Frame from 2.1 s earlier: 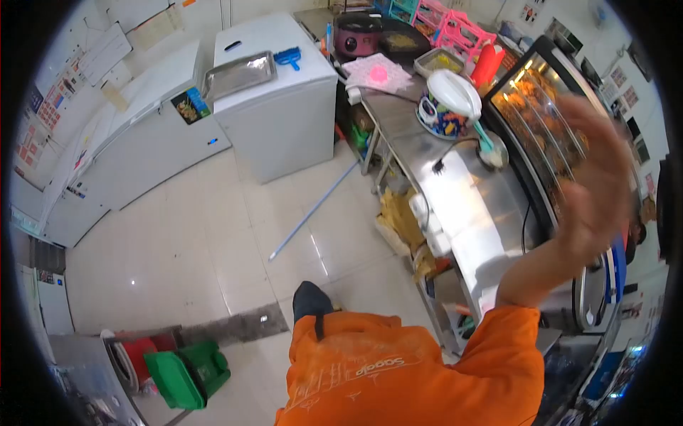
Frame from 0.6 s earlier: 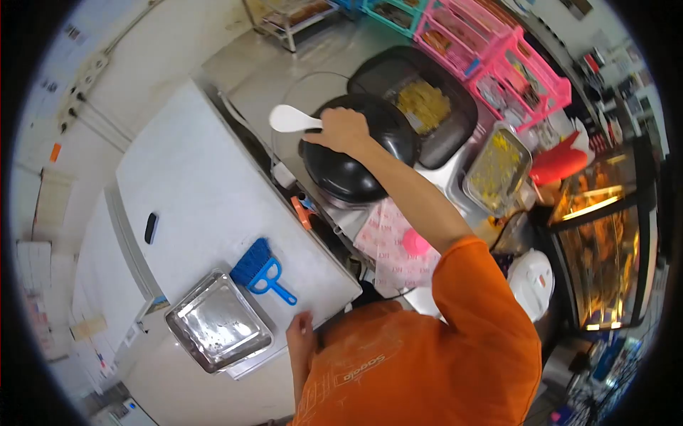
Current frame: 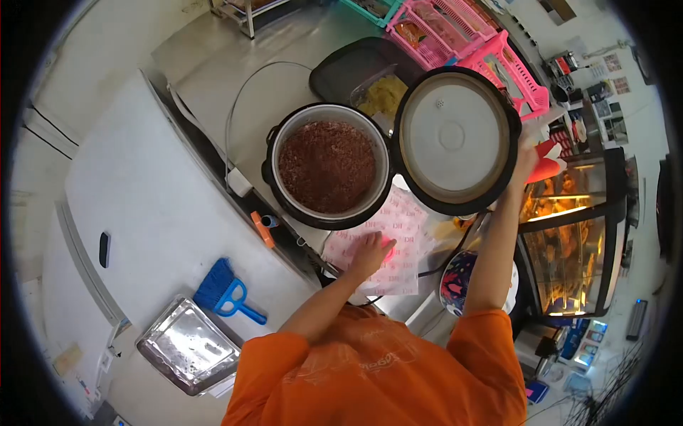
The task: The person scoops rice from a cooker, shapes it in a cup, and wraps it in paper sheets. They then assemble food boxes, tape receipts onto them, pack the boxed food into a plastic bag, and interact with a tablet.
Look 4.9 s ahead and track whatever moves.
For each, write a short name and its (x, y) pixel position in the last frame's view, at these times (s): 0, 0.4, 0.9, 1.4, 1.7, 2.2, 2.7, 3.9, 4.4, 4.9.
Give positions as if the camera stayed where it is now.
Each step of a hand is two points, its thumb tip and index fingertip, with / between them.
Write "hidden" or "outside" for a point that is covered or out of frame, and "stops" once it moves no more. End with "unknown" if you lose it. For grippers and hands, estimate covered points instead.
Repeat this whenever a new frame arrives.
white rice paddle: (542, 133) (366, 134) (338, 132) (326, 150) (356, 137) (354, 135) (351, 134) (310, 167) (340, 154) (340, 154)
small pink cup: (384, 250) (312, 287) (316, 248) (302, 245) (317, 175) (323, 163) (326, 156) (321, 168) (355, 279) (390, 254)
left hand: (379, 259)/(393, 239) (301, 290)/(311, 267) (309, 250)/(293, 217) (294, 240)/(289, 214) (338, 187)/(303, 157) (324, 174)/(309, 165) (306, 127)/(326, 144) (303, 168)/(298, 152) (332, 277)/(339, 258) (373, 275)/(370, 241)
right hand: (512, 120)/(503, 119) (376, 152)/(378, 157) (344, 151)/(348, 152) (327, 166)/(339, 167) (374, 152)/(379, 147) (345, 182)/(344, 179) (398, 170)/(396, 156) (361, 188)/(352, 180) (380, 269)/(352, 289) (382, 267)/(395, 246)

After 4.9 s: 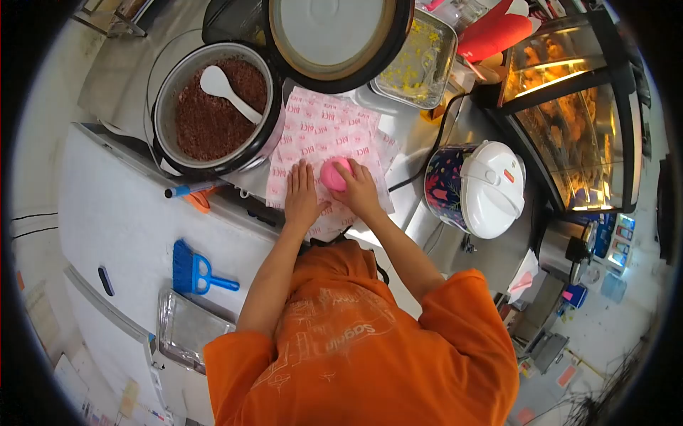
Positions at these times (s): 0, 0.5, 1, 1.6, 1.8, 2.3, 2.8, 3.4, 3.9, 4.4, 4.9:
small pink cup: (336, 174) (397, 211) stops
pink printed rice wrapper: (320, 176) (320, 176) (329, 171) (332, 164) (332, 167) (330, 165) (326, 182) (337, 177) (336, 180) (315, 202) (226, 261)
left hand: (328, 204)/(308, 166) (320, 235)/(324, 214) (304, 190)/(303, 187) (298, 176)/(293, 188) (296, 179)/(289, 191) (333, 160)/(309, 131) (308, 203)/(314, 190) (315, 178)/(313, 168) (320, 198)/(320, 187) (299, 218)/(300, 207) (239, 260)/(243, 256)
right hand: (334, 191)/(337, 163) (390, 229)/(404, 203) (382, 201)/(380, 163) (377, 167)/(377, 178) (376, 170)/(381, 175) (334, 144)/(332, 133) (349, 198)/(345, 188) (359, 172)/(357, 163) (355, 201)/(355, 178) (304, 213)/(309, 200) (203, 274)/(212, 261)

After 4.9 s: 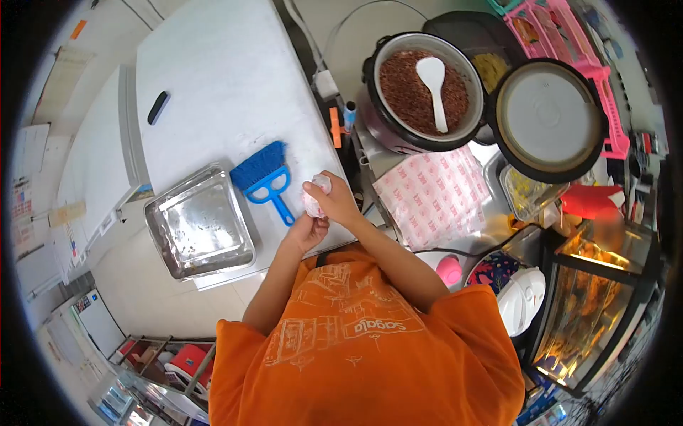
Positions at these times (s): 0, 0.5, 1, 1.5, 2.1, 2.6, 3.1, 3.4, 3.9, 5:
white rice paddle: (434, 88) (433, 77) (456, 77) (428, 74) (452, 80) (439, 92) (436, 99) (431, 97) (441, 89) (416, 87)
small pink cup: (449, 271) (453, 270) (458, 269) (432, 236) (387, 182) (401, 102) (420, 86) (422, 99) (425, 86) (415, 82)
pink printed rice wrapper: (316, 197) (304, 189) stops
left hand: (318, 205)/(325, 206) (338, 209)/(338, 209) (443, 281)/(469, 276) (449, 284)/(451, 283) (389, 166)/(387, 149) (428, 99)/(404, 64) (433, 86)/(412, 71) (437, 87)/(410, 79) (430, 49)/(434, 69) (410, 57)/(416, 55)
right hand: (303, 191)/(313, 187) (436, 85)/(442, 87) (467, 92)/(468, 95) (437, 78)/(442, 78) (463, 85)/(465, 91) (460, 98)/(461, 97) (461, 105)/(459, 105) (452, 104)/(453, 111) (481, 115)/(482, 113) (471, 108)/(461, 94)

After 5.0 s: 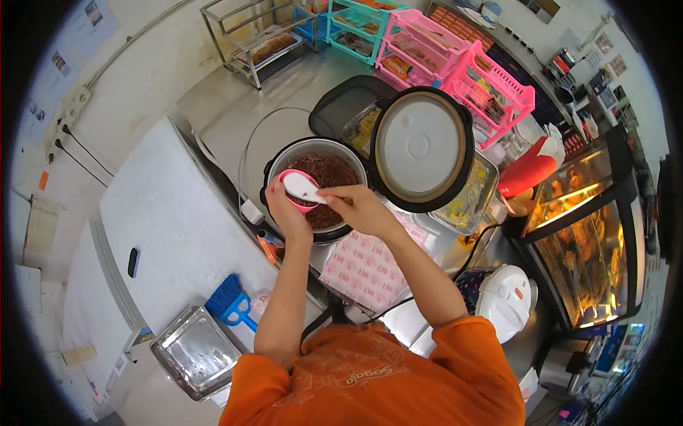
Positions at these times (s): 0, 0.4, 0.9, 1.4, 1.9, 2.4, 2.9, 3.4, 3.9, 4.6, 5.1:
white rice paddle: (306, 191) (304, 194) (309, 199) (495, 120) (313, 138) (332, 148) stops
black rice cooker lid: (420, 148) (420, 148) (420, 148) (422, 149) (312, 188) stops
small pink cup: (298, 192) (294, 194) (302, 198) (279, 219) (210, 289) (237, 293) (385, 262) (386, 254) (382, 264) (444, 313) (444, 313)
left hand: (274, 184)/(282, 177) (286, 189)/(276, 182) (273, 180)/(294, 178) (246, 204)/(273, 198) (189, 279)/(217, 259) (219, 282)/(245, 260) (358, 279)/(352, 257) (371, 293)/(359, 260) (366, 295)/(358, 260) (380, 310)/(389, 293) (384, 309)/(386, 296)
right hand: (329, 199)/(320, 192) (325, 207)/(316, 207) (334, 208)/(328, 200) (458, 151)/(491, 135) (318, 168)/(322, 154) (311, 154)/(311, 129) (380, 264)/(387, 253) (373, 273)/(372, 256) (369, 281)/(367, 263) (399, 314)/(404, 304) (397, 308)/(397, 297)

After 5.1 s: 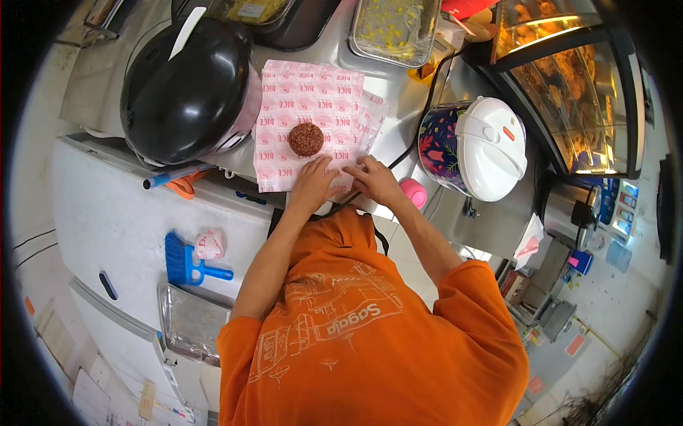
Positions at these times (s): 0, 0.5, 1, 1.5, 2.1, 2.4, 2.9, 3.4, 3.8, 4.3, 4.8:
pink printed rice wrapper: (308, 128) (308, 124) (311, 138) (312, 154) (313, 158) (314, 158) (315, 157) (316, 160) (316, 163) (318, 159) (321, 159)
left hand: (339, 189)/(336, 172) (307, 169)/(304, 160) (270, 163)/(272, 172) (314, 204)/(307, 192) (345, 195)/(342, 192) (350, 196)/(345, 191) (346, 189)/(341, 184) (292, 202)/(287, 203) (279, 176)/(270, 179) (316, 161)/(288, 130) (315, 163)/(289, 128)
right hand: (356, 182)/(348, 168) (343, 161)/(339, 152) (364, 153)/(360, 160) (370, 164)/(367, 165) (368, 166)/(364, 168) (369, 165)/(364, 169) (370, 172)/(365, 163) (363, 173)/(359, 169) (357, 149)/(365, 145) (317, 137)/(307, 121) (315, 140)/(309, 114)

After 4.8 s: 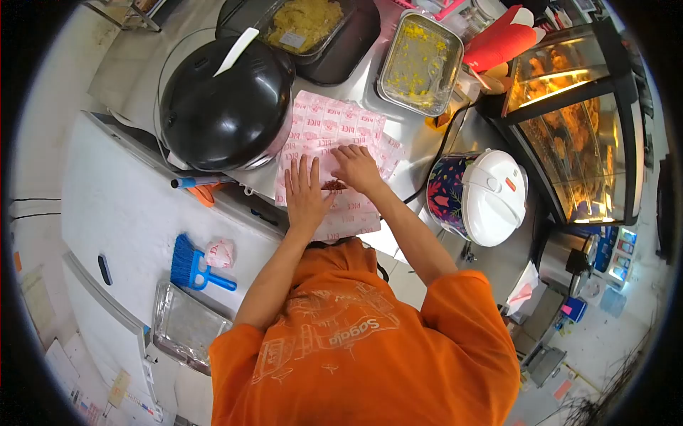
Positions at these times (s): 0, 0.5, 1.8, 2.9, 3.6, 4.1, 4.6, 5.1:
pink printed rice wrapper: (335, 192) (339, 194) (324, 211) (335, 203) (349, 203) (347, 219) (335, 271) (274, 311)
left hand: (333, 195)/(315, 159) (337, 194)/(316, 159) (300, 224)/(301, 215) (318, 220)/(317, 209) (329, 201)/(333, 196) (344, 201)/(350, 197) (344, 271)/(349, 253) (277, 306)/(273, 287)
right hand: (335, 174)/(333, 149) (335, 177)/(331, 152) (341, 226)/(338, 215) (356, 218)/(351, 199) (342, 205)/(344, 192) (368, 199)/(365, 203) (401, 245)/(425, 232) (297, 199)/(309, 164)

